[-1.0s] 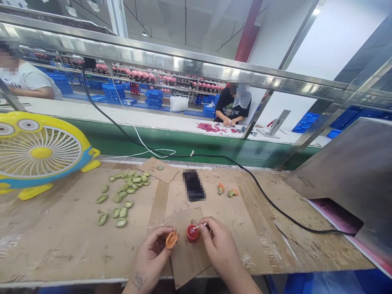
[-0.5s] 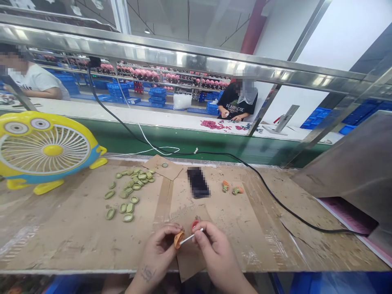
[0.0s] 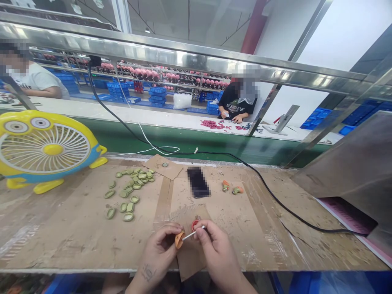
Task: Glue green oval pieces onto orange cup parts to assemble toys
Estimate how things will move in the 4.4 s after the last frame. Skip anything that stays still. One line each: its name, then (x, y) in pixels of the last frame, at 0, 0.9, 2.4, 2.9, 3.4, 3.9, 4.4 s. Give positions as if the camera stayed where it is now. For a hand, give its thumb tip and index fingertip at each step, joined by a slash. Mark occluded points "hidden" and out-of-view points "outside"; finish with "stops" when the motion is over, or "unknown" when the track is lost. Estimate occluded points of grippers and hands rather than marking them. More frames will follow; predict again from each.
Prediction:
white cotton swab: (192, 234) (203, 227) (203, 225) (194, 231) (194, 226) (203, 223) (196, 227)
green toy figure with orange cup: (179, 239) (176, 232) stops
left hand: (182, 239)/(182, 235) (177, 235)/(177, 224) (180, 235)/(177, 224) (183, 239)/(180, 228) (183, 240)/(181, 228) (179, 237)/(178, 229) (179, 237)/(179, 231)
right hand: (197, 226)/(194, 236) (205, 224)/(201, 229) (205, 223)/(201, 229) (199, 224)/(195, 232) (198, 221)/(195, 230) (207, 220)/(203, 226) (202, 220)/(198, 228)

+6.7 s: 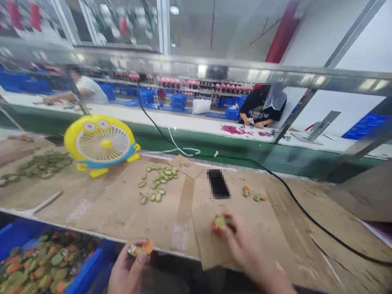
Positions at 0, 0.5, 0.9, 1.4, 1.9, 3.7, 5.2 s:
green toy figure with orange cup: (141, 249) (186, 236) (214, 264) (214, 271) (216, 283) hidden hidden
green toy figure with orange cup: (260, 198) (260, 198) (260, 198) (260, 198) (260, 198) hidden (253, 204)
green oval piece: (220, 221) (270, 240) (235, 262) (230, 266) (233, 276) hidden hidden
left hand: (149, 247)/(147, 242) (191, 239)/(187, 231) (223, 277)/(219, 258) (223, 282)/(222, 265) outside/(225, 275) (65, 249)/(66, 256) unknown
right hand: (225, 224)/(220, 217) (271, 242)/(264, 234) (232, 280)/(228, 260) (227, 277)/(222, 261) (234, 288)/(226, 272) unknown

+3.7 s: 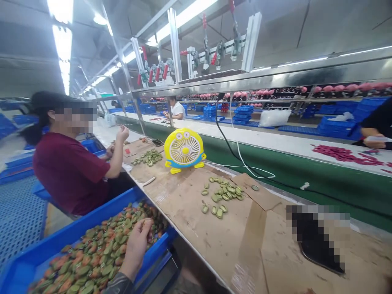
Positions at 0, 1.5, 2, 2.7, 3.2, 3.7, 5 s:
green toy figure with orange cup: hidden outside outside (280, 281) (277, 269) (284, 287) (285, 283)

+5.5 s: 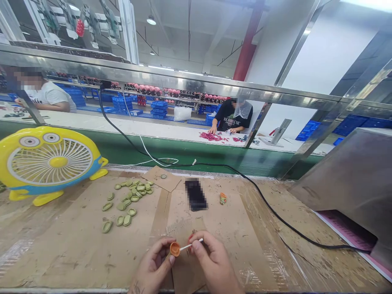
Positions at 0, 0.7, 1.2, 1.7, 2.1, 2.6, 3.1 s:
white cotton swab: (190, 245) (197, 239) (193, 244) (187, 247) (193, 241) (199, 235) (183, 244)
left hand: (173, 253)/(174, 242) (170, 251)/(172, 237) (174, 257)/(173, 245) (175, 257)/(174, 245) (174, 255)/(174, 246) (171, 254)/(170, 248) (172, 256)/(172, 253)
right hand: (192, 239)/(190, 249) (198, 235)/(194, 244) (195, 239)/(192, 248) (189, 241)/(187, 252) (196, 235)/(192, 245) (199, 232)/(197, 242) (186, 240)/(183, 249)

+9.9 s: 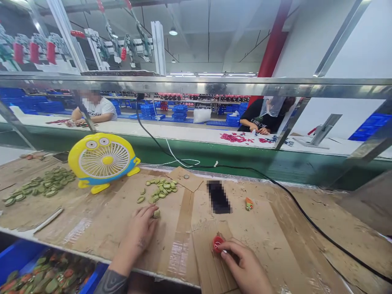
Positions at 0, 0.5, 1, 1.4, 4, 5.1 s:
white cotton swab: (221, 247) (222, 242) (227, 242) (228, 242) (223, 242) (223, 242)
green oval piece: (157, 214) (187, 238) (194, 243) (193, 240) (171, 224) hidden
left hand: (154, 219)/(157, 211) (188, 234)/(183, 232) (197, 245)/(195, 232) (197, 245)/(195, 232) unknown
right hand: (221, 250)/(215, 253) (225, 241)/(219, 243) (229, 239)/(225, 244) (230, 241)/(226, 244) (244, 205)/(242, 203) (243, 205)/(242, 201)

